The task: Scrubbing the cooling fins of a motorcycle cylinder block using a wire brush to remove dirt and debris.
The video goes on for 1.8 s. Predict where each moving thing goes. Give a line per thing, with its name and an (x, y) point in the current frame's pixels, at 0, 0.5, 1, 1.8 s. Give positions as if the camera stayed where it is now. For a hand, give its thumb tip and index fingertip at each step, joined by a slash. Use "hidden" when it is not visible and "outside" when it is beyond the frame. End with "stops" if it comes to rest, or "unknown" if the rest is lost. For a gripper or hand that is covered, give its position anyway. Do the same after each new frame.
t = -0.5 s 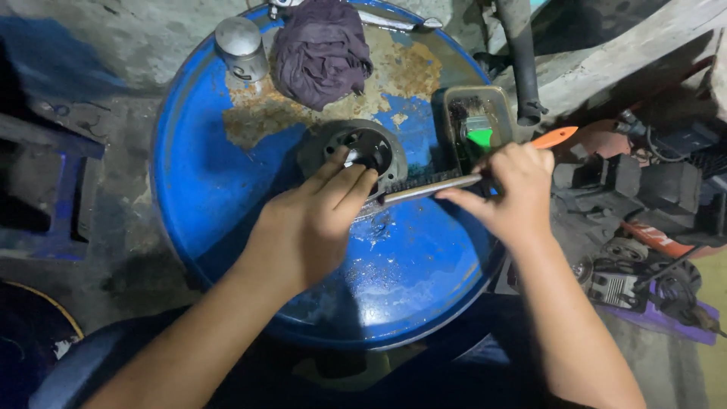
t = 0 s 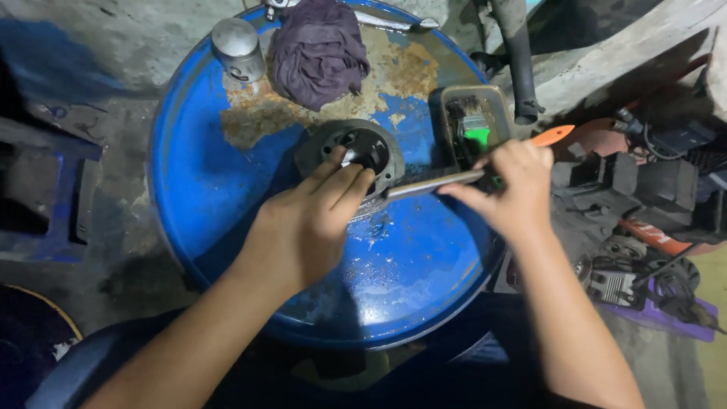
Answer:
right hand: (442, 194)/(482, 173) (445, 192)/(487, 172) (450, 186)/(492, 169) (425, 200)/(464, 185)

